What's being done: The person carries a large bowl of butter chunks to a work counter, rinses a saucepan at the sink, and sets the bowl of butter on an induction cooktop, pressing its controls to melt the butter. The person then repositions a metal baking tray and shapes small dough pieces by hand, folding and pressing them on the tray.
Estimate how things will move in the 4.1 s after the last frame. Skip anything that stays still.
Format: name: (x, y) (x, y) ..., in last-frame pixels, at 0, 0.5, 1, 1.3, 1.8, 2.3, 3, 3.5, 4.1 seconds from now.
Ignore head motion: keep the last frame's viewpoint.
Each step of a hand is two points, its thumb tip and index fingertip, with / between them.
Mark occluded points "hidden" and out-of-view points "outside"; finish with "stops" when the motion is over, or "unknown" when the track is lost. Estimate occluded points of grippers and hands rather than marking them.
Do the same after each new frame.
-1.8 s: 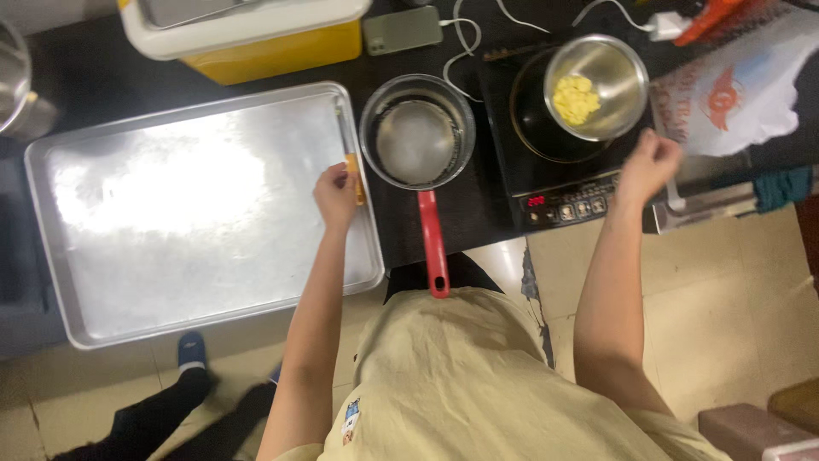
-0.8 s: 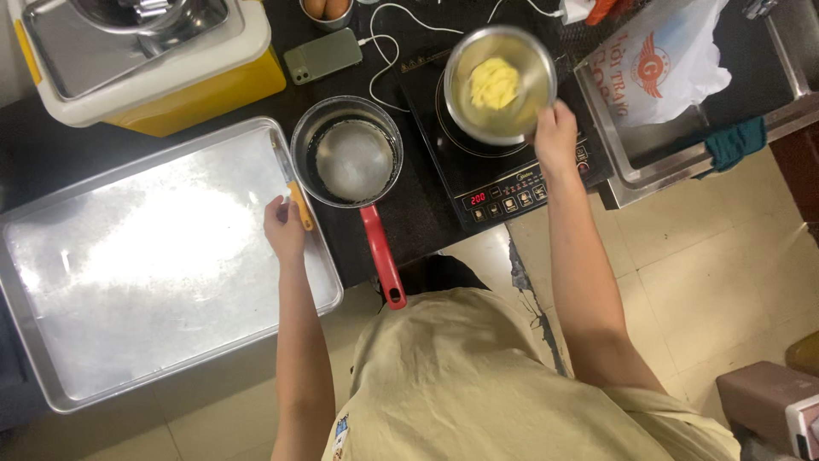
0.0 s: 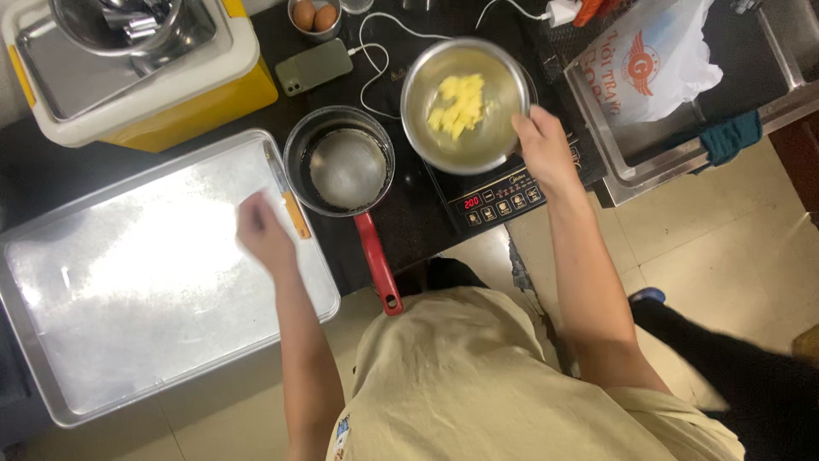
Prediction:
small steel bowl of butter: (465, 105) (462, 148) (473, 129) (459, 155) (491, 131) (489, 108) (497, 138) (502, 107) (494, 141)
left hand: (264, 201)/(267, 193) (397, 158)/(395, 143) (392, 153)/(386, 139) (341, 166)/(340, 154) (337, 187)/(337, 174) (341, 192)/(341, 180) (344, 197)/(346, 187) (347, 199)/(350, 189) (358, 203)/(361, 193)
right hand: (522, 116)/(513, 119) (512, 145)/(503, 146) (518, 133)/(506, 134) (512, 150)/(500, 150) (533, 139)/(522, 139) (532, 126)/(523, 128) (540, 142)/(528, 141) (539, 125)/(531, 129) (537, 151)/(529, 153)

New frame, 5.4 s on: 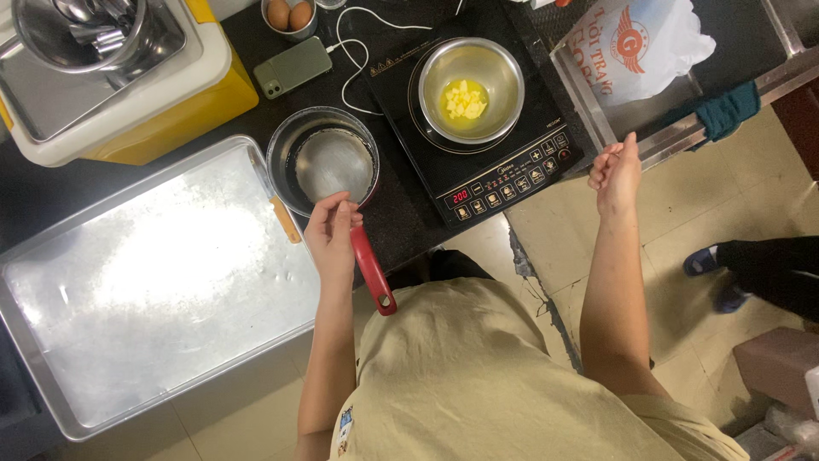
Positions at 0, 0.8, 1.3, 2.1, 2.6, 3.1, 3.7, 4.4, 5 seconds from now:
right hand: (635, 135)/(612, 153) (494, 191)/(513, 203) (481, 189)/(505, 203) (480, 186)/(500, 200) (480, 179)/(498, 194) (502, 151)/(512, 169) (524, 108)/(516, 117) stops

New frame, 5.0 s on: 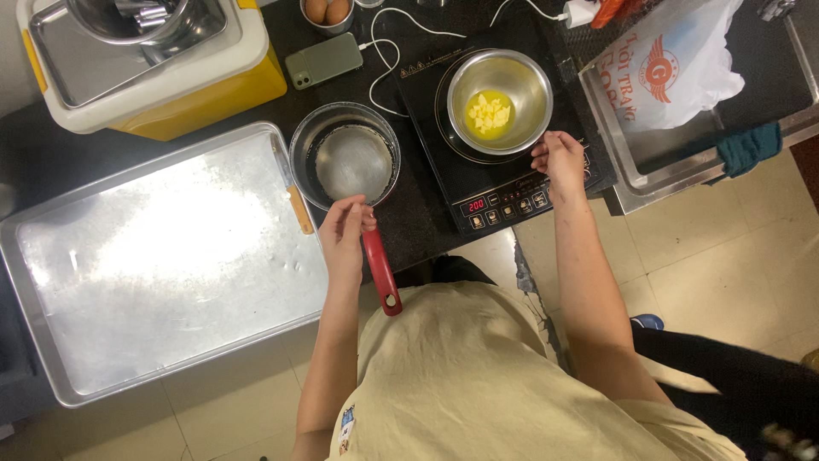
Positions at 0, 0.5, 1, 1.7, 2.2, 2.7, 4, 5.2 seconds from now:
small steel bowl of butter: (499, 101) (499, 101) (499, 101) (501, 107) (512, 122) (532, 136) (505, 185) (459, 168)
left hand: (356, 207)/(363, 198) (358, 207)/(365, 198) (370, 202)/(377, 194) (360, 208)/(368, 201) (362, 208)/(370, 200) (372, 204)/(380, 196) (362, 204)/(369, 195) (355, 199)/(363, 192)
right hand: (548, 133)/(539, 139) (550, 137)/(540, 142) (552, 135)/(541, 146) (543, 129)/(536, 144) (548, 141)/(541, 143) (570, 151)/(561, 157) (558, 188)/(548, 188) (512, 164)/(502, 168)

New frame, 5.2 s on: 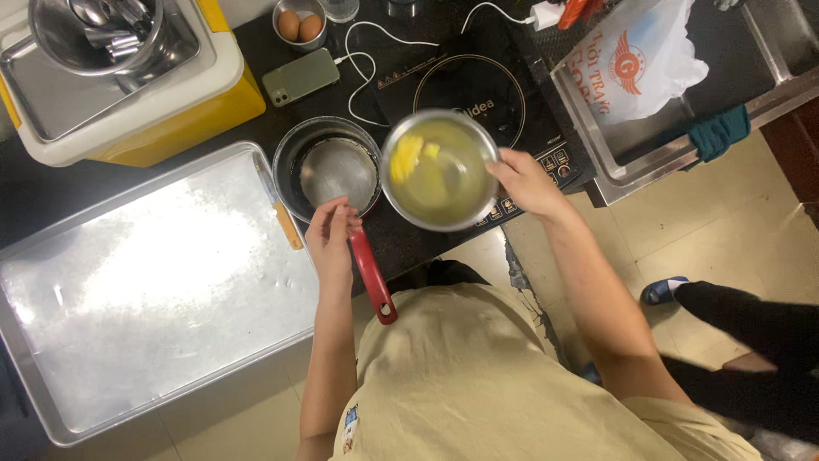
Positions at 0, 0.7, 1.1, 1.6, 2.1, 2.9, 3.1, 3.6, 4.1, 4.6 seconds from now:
small steel bowl of butter: (440, 170) (454, 132) (456, 132) (450, 157) (474, 155) (490, 115) (539, 101) (617, 102) (653, 124) (654, 136)
saucepan with red handle: (328, 172) (328, 172) (328, 172) (328, 172) (328, 172) (328, 172) (329, 170) (356, 116) (454, 92) (464, 84)
left hand: (340, 209)/(347, 201) (332, 210)/(340, 203) (335, 210)/(342, 202) (340, 213)/(347, 204) (327, 213)/(335, 204) (362, 257)/(336, 248) (374, 255)/(377, 253) (379, 244)/(375, 238) (449, 204)/(443, 206) (482, 214)/(469, 187)
right hand: (491, 163)/(482, 167) (504, 142)/(495, 144) (504, 142)/(494, 145) (500, 152)/(492, 157) (516, 152)/(505, 155) (531, 130)/(524, 133) (576, 127)/(568, 124) (652, 137)/(645, 133) (686, 161)/(676, 160) (685, 174)/(678, 171)

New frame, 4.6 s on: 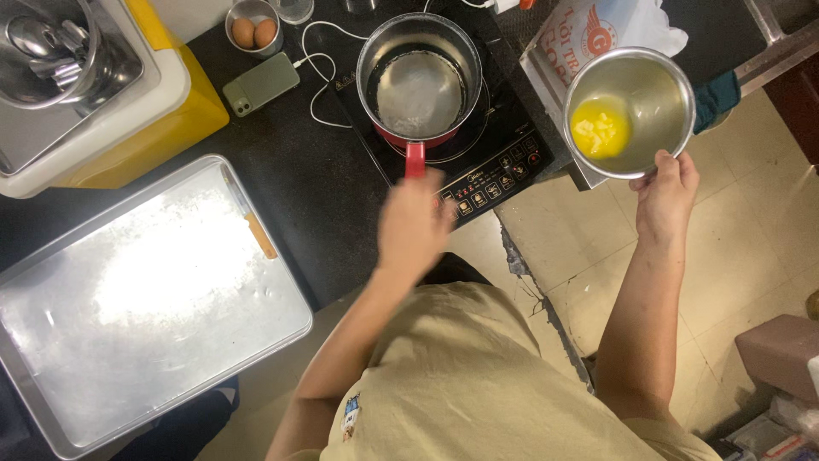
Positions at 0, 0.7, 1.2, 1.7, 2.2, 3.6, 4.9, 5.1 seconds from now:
small steel bowl of butter: (628, 113) (637, 120) (622, 99) (601, 91) (607, 116) (584, 126) (585, 141) (580, 139)
white charging cable: (328, 81) (328, 81) (328, 81) (328, 81) (300, 58) outside outside outside
left hand: (449, 210)/(433, 183) (525, 211)/(506, 163) (523, 204)/(504, 162) (534, 201)/(520, 169) (335, 107)/(325, 115) outside outside outside
right hand: (663, 151)/(655, 148) (669, 157)/(661, 154) (658, 133)/(649, 131) (639, 123)/(632, 118) (639, 156)/(633, 150) (613, 166)/(607, 157) (614, 181)/(605, 178) (610, 180)/(601, 174)

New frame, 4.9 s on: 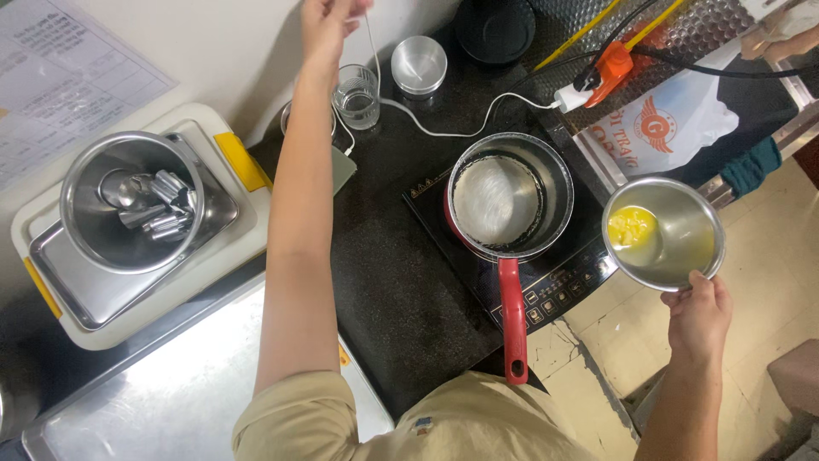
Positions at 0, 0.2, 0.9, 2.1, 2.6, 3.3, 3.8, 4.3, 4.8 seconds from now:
small steel bowl of butter: (663, 233) (658, 231) (644, 201) outside outside (91, 309) (74, 317) stops
large metal baking tray: (205, 401) (205, 401) (205, 401) (221, 360) (298, 325) (322, 324) (268, 370) (224, 395) (224, 395)
white charging cable: (377, 70) (368, 65) (395, 97) hidden hidden hidden hidden hidden hidden
knife with orange handle: hidden hidden hidden (310, 288) (388, 233) (410, 226) (337, 285) (312, 315) (312, 315)
left hand: outside (338, 23)/(338, 16) (378, 149)/(381, 143) outside outside (111, 312)/(122, 317) (176, 450)/(158, 437) outside outside
right hand: (696, 271)/(686, 268) (692, 270)/(682, 264) (682, 236)/(673, 227) (341, 314)/(339, 296) (429, 275)/(425, 252) (439, 264)/(439, 252) (427, 263)/(426, 257) (419, 262)/(415, 258) (225, 363)/(255, 365)

